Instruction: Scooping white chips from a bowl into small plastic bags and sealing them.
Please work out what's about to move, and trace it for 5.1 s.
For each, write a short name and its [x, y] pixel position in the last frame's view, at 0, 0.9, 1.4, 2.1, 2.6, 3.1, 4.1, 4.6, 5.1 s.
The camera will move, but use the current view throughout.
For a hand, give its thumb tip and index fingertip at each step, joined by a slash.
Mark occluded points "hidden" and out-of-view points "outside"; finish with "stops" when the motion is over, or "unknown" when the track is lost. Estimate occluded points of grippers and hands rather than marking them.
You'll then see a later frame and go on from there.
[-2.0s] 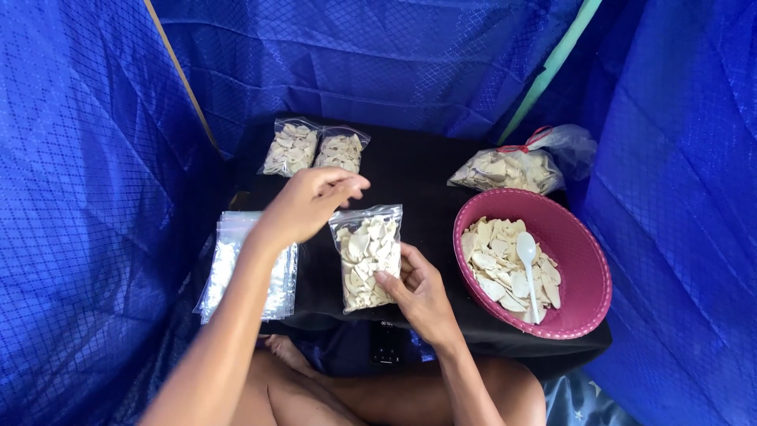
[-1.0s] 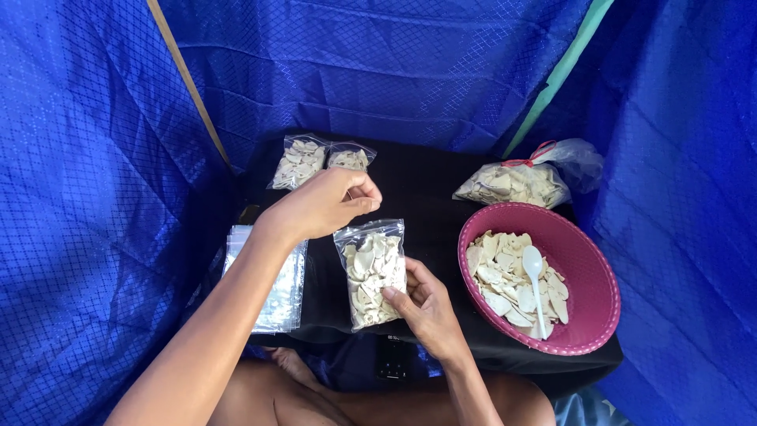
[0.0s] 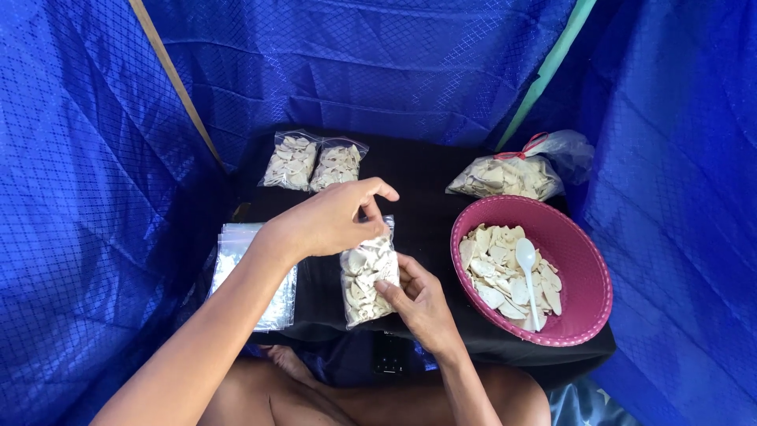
small zip bag filled with white chips: [368, 272] [374, 255] [365, 244] [385, 244] [394, 166] [384, 169] [380, 169] [380, 164] [379, 159]
left hand: [379, 232]/[391, 201] [373, 267]/[376, 244] [365, 239]/[371, 235] [329, 225]/[331, 201] [338, 201]/[339, 180] stops
right hand: [379, 288]/[377, 260] [380, 273]/[383, 252] [384, 274]/[393, 240] [388, 263]/[392, 243] [396, 181]/[424, 153] [386, 184]/[404, 153] [386, 177]/[401, 158] [364, 188]/[366, 180] [363, 184]/[365, 164]

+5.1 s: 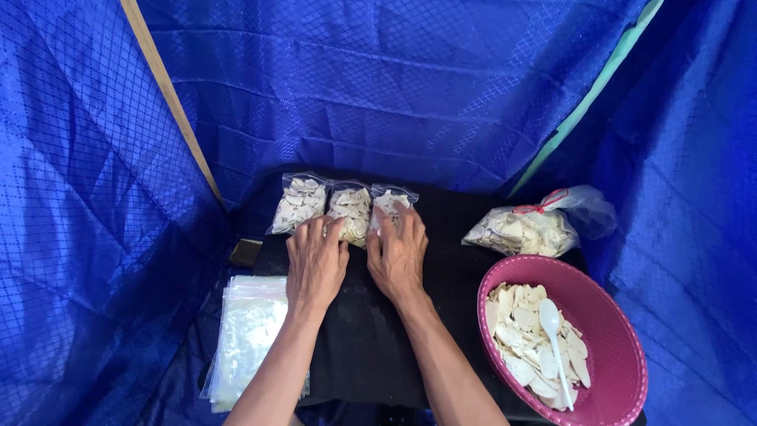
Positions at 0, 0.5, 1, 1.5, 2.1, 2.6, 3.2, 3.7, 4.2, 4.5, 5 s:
empty clear zip bag: hidden hidden hidden hidden [265, 322] [279, 312] [305, 252] [320, 240] [345, 279] [368, 288] [361, 291]
left hand: [344, 246]/[342, 224] [347, 236]/[341, 223] [312, 239]/[304, 225] [277, 280]/[277, 274] [254, 271]/[258, 261] [261, 295]/[259, 295] [242, 291]/[248, 273] [261, 286]/[244, 258] [334, 296]/[340, 284] [327, 297]/[334, 285] [340, 306]/[329, 288]
right hand: [372, 231]/[374, 210] [361, 236]/[362, 210] [356, 241]/[353, 217] [299, 279]/[289, 269] [296, 284]/[294, 283] [311, 262]/[309, 266] [353, 235]/[347, 240] [375, 223]/[370, 229] [385, 272]/[390, 260] [407, 291]/[403, 289] [402, 291]/[397, 283]

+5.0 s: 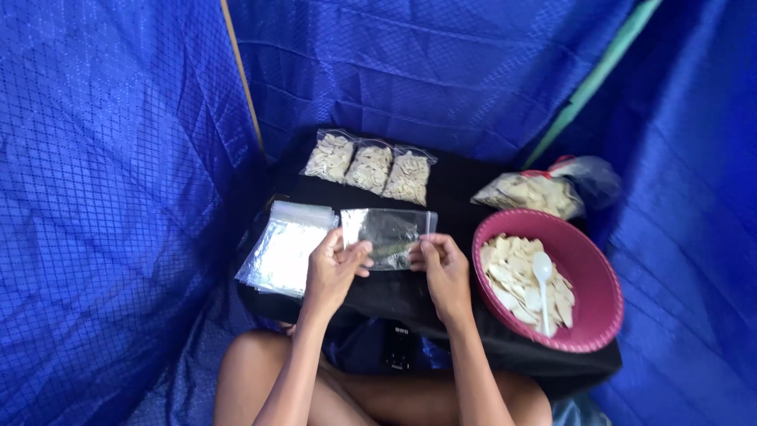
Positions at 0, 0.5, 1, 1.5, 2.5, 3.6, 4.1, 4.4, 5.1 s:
empty clear zip bag: [388, 239] [399, 244] [399, 238] [392, 248] [393, 263] [398, 267] [401, 255] stops
left hand: [369, 247]/[361, 234] [377, 247]/[373, 238] [370, 241]/[371, 231] [359, 241]/[363, 234] [378, 251]/[377, 236] [380, 237]/[393, 241] [391, 256]/[390, 225] [383, 245]/[367, 212] [379, 227]/[376, 218]
right hand: [424, 243]/[419, 237] [444, 246]/[429, 240] [432, 246]/[435, 236] [418, 264]/[409, 256] [405, 299]/[409, 246] [399, 302]/[399, 252] [395, 280]/[402, 240] [391, 285]/[411, 233] [403, 283]/[403, 242]

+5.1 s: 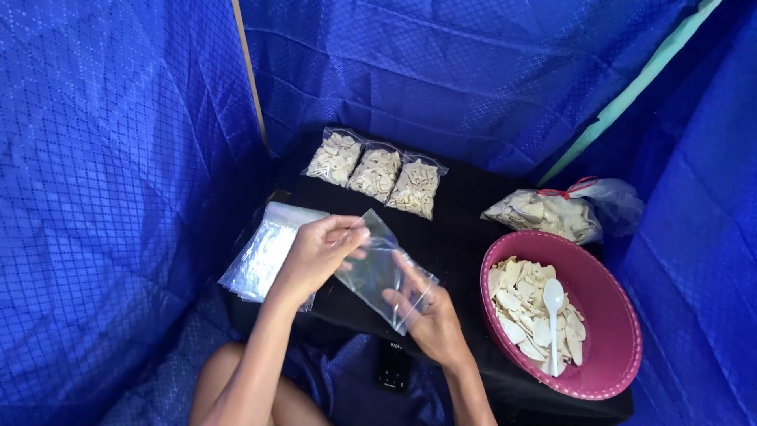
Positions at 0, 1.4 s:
left hand: [365, 238]/[364, 228] [348, 233]/[343, 212]
right hand: [387, 299]/[391, 255] [408, 291]/[411, 261]

